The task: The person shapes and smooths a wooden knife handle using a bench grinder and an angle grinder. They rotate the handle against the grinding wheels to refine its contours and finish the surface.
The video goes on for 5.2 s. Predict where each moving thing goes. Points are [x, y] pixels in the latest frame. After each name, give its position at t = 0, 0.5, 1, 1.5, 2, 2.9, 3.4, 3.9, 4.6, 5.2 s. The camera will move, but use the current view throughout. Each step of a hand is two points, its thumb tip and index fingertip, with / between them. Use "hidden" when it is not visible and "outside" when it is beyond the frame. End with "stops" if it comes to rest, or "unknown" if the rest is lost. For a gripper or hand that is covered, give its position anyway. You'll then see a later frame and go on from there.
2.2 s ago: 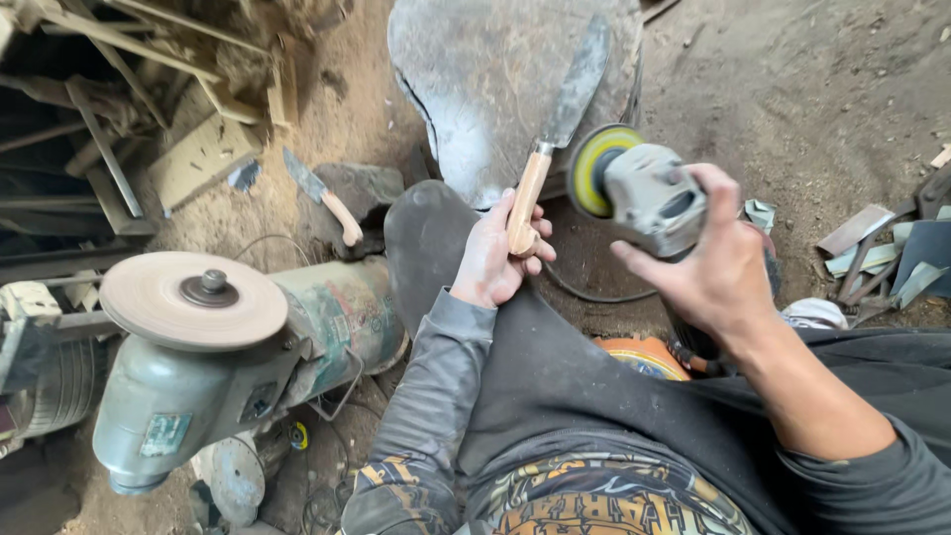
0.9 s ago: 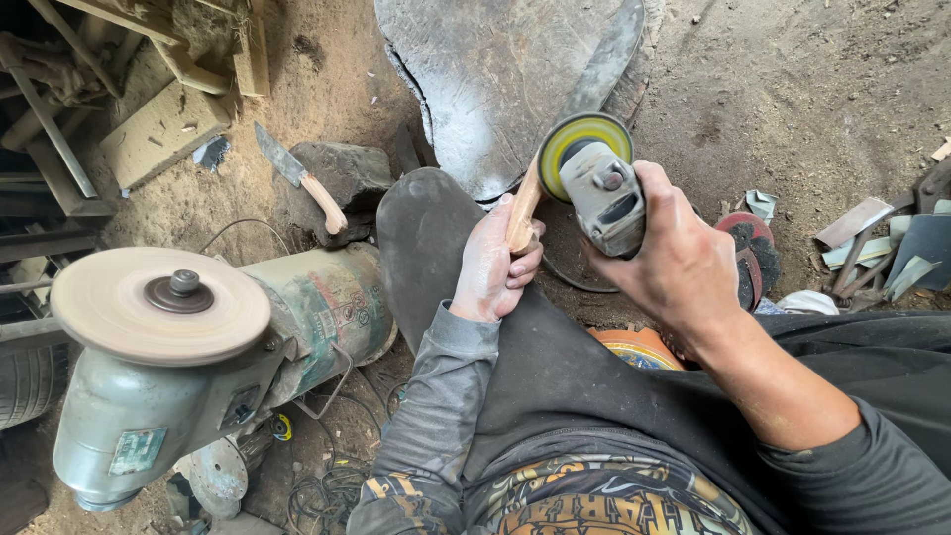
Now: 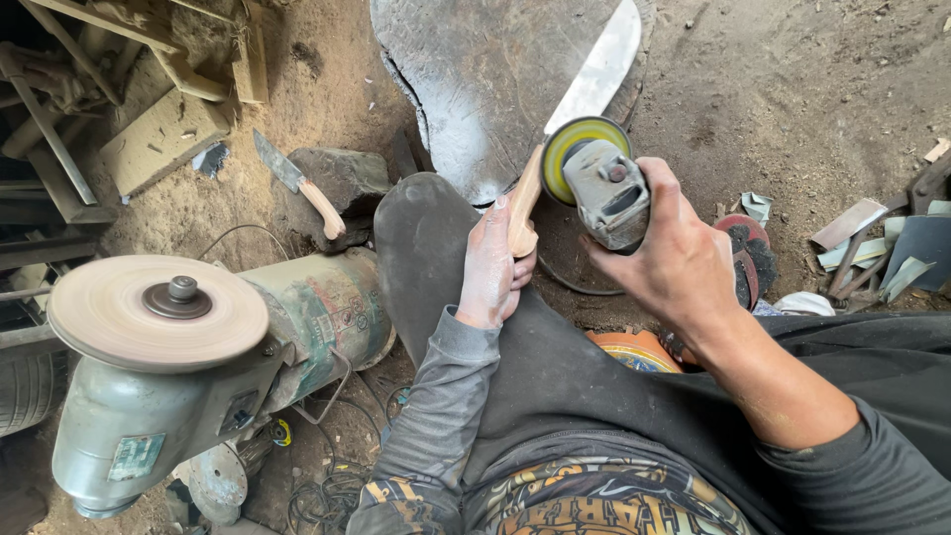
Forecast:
angle grinder with yellow disc: [614, 205] [702, 184] [671, 213] [671, 209] [719, 216] [716, 265] [747, 266] [772, 266] [792, 231] [861, 247]
knife with pale wooden handle: [556, 128] [593, 129] [621, 116] [612, 118] [567, 159] [521, 198] [175, 262] [188, 247] [273, 251] [273, 251]
knife with curved wooden handle: hidden hidden hidden hidden hidden hidden [374, 219] [374, 219] [390, 197] [277, 186]
left hand: [498, 199]/[525, 194] [517, 204]/[544, 211] [561, 210]/[594, 232] [570, 212]/[603, 233] [569, 218]/[609, 225] [394, 174]/[400, 195] [286, 228]/[286, 228] [311, 219]/[285, 221] [431, 216]/[416, 213] [343, 219]/[363, 209]
right hand: [585, 242]/[643, 156] [648, 204]/[741, 130] [630, 241]/[711, 169] [631, 236]/[707, 169] [672, 221]/[768, 159] [714, 230]/[797, 195] unknown

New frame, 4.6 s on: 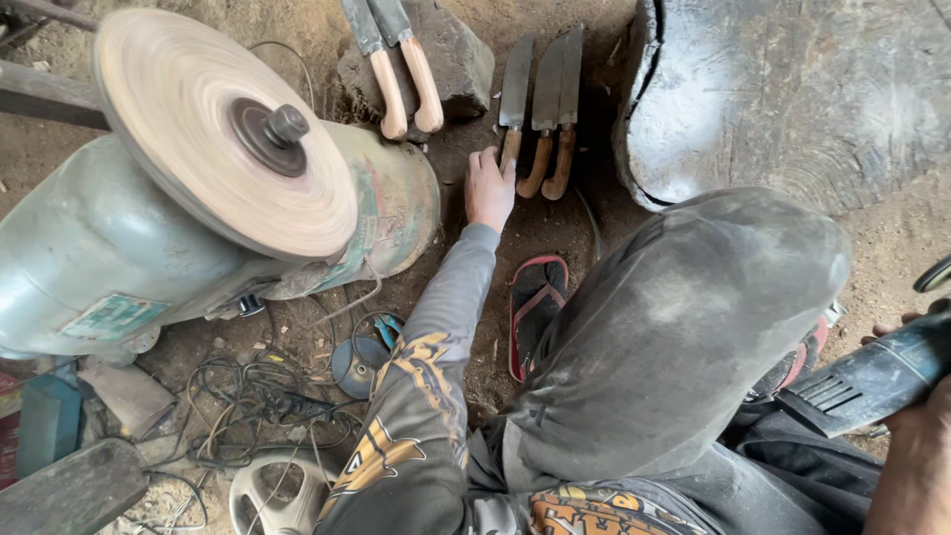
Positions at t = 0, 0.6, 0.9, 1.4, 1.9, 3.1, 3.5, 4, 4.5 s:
angle grinder with yellow disc: [877, 374] [940, 423] outside outside outside outside outside outside outside
knife with curved wooden handle: [511, 122] [601, 74] [905, 103] [940, 164] outside outside outside outside outside
left hand: [517, 162]/[499, 149] [541, 143]/[555, 141] [806, 128]/[728, 109] [822, 91]/[878, 69] [945, 173]/[906, 184] [889, 106]/[900, 132] [905, 98]/[928, 119] [905, 106]/[917, 129] [921, 104]/[914, 138]
right hand: outside/[906, 323] outside outside outside outside outside outside outside outside

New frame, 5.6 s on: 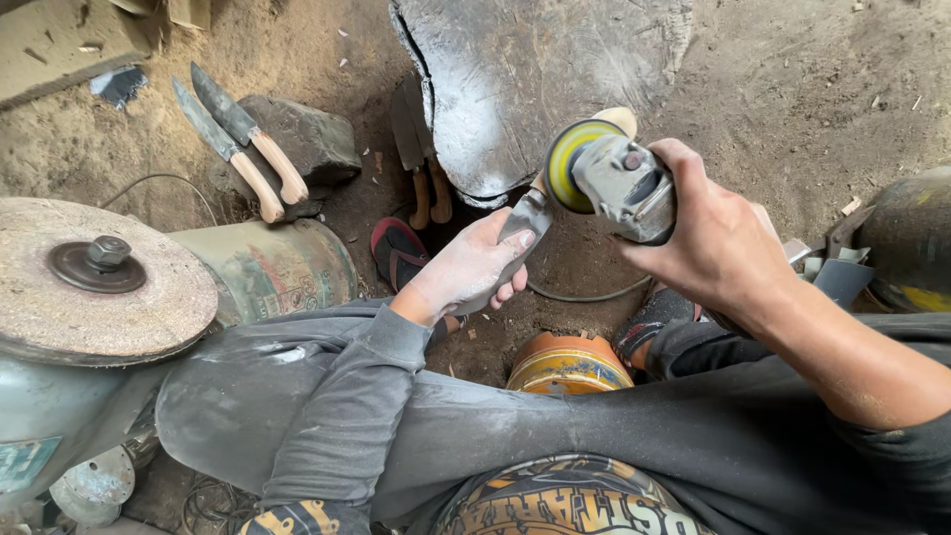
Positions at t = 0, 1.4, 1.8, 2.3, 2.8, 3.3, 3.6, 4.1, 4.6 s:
angle grinder with yellow disc: [632, 193] [719, 171] [651, 184] [654, 185] [648, 184] [635, 191] [688, 168] [626, 203] [626, 221]
right hand: [623, 246]/[660, 148] [669, 180]/[762, 107] [627, 233]/[699, 151] [633, 235]/[695, 157] [625, 230]/[688, 148] [615, 239]/[676, 147] [646, 197]/[730, 119] [611, 254]/[665, 163] [608, 272]/[664, 172]

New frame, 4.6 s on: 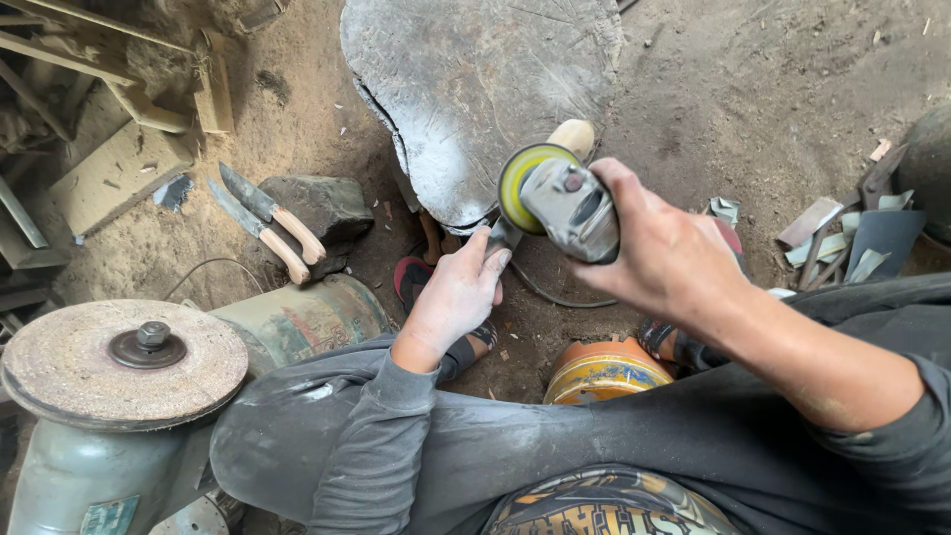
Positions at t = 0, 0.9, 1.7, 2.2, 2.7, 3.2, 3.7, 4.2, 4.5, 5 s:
angle grinder with yellow disc: [580, 215] [632, 186] [617, 182] [584, 216] [655, 161] [669, 145] [648, 151] [639, 152] [636, 154] [645, 152]
knife with curved wooden handle: [504, 235] [508, 229] [507, 226] [503, 229] [500, 226] [498, 222] [484, 222] [505, 233] stops
left hand: [508, 250]/[500, 229] [504, 253]/[492, 244] [502, 251]/[490, 241] [502, 249]/[492, 230] [503, 251]/[502, 225] [505, 247]/[505, 243] [484, 245]/[494, 241] [512, 254]/[521, 249] stops
right hand: [574, 267]/[605, 163] [609, 233]/[664, 136] [601, 232]/[650, 134] [578, 269]/[611, 165] [608, 184]/[684, 102] [622, 161]/[701, 84] [609, 178]/[678, 95] [614, 192]/[672, 109] [612, 198]/[668, 111] [620, 195]/[684, 110]

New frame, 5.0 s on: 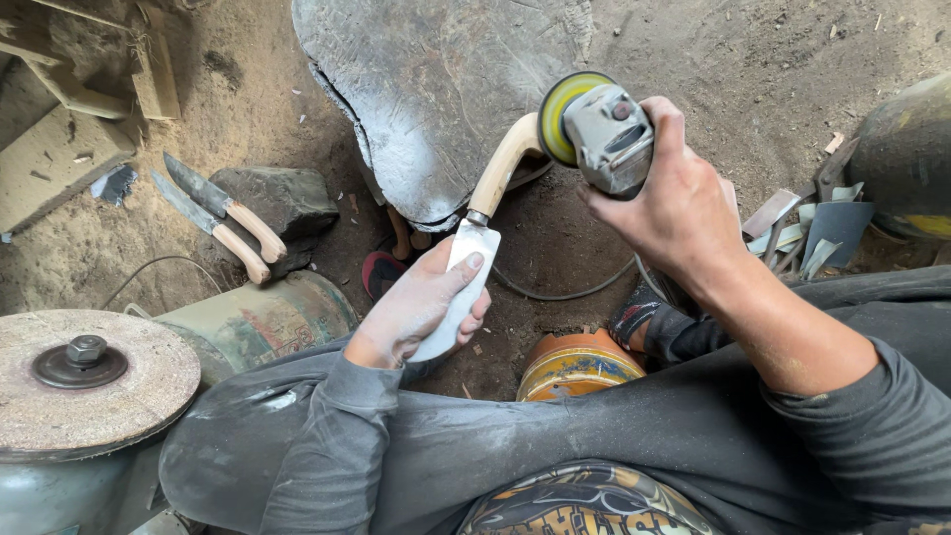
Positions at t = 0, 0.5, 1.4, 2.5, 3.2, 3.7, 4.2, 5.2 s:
angle grinder with yellow disc: [614, 149] [613, 143] [623, 150] [567, 167] [604, 150] [605, 159] [631, 154] [537, 191]
knife with curved wooden handle: [474, 233] [451, 220] [451, 222] [458, 229] [461, 226] [462, 225] [445, 221] [450, 223]
left hand: [481, 256]/[491, 251] [450, 240]/[459, 245] [450, 244]/[463, 245] [463, 253]/[476, 241] [465, 250]/[477, 233] [464, 250]/[479, 243] [446, 243]/[456, 247] [454, 245]/[467, 241]
right hand: [590, 194]/[651, 105] [582, 186]/[645, 99] [582, 176]/[654, 89] [544, 215]/[590, 118] [576, 196]/[636, 106] [581, 203]/[639, 109] [588, 178]/[661, 92] [530, 240]/[570, 147]

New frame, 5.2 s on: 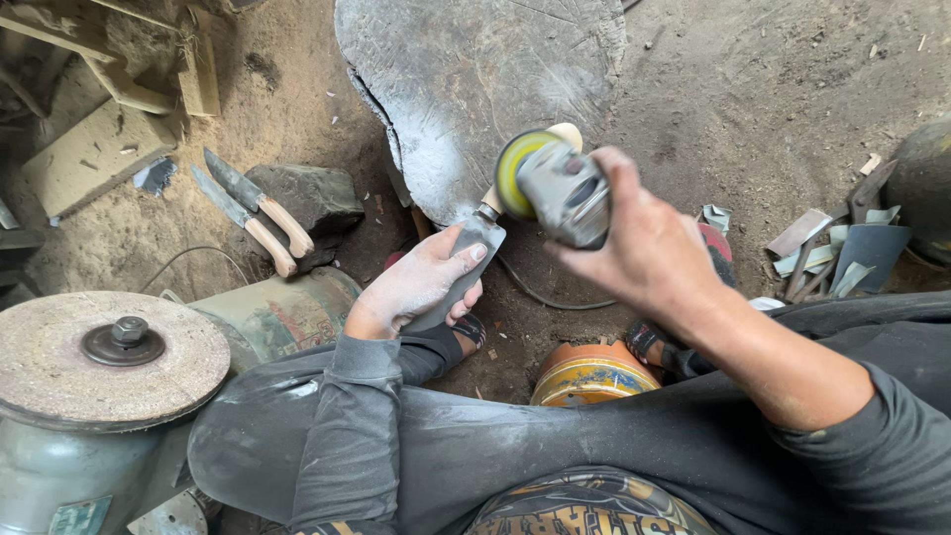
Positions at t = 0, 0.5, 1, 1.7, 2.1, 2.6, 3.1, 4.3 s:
angle grinder with yellow disc: [569, 201] [695, 142] [801, 149] [624, 235] [555, 270] [570, 255] [595, 224] [654, 224]
knife with curved wooden handle: [480, 227] [462, 168] [512, 125] [535, 184] [545, 180] [557, 166] [520, 164] [552, 175]
left hand: [483, 249]/[495, 246] [462, 182]/[482, 181] [549, 168]/[543, 155] [468, 238]/[514, 240] [471, 238]/[501, 249] [472, 237]/[505, 251] [456, 232]/[492, 236] [516, 246]/[552, 272]
right hand: [560, 248]/[604, 159] [642, 147]/[746, 62] [725, 157]/[883, 61] [590, 285]/[659, 184] [544, 322]/[577, 227] [553, 299]/[599, 203] [571, 266]/[627, 177] [614, 261]/[694, 179]

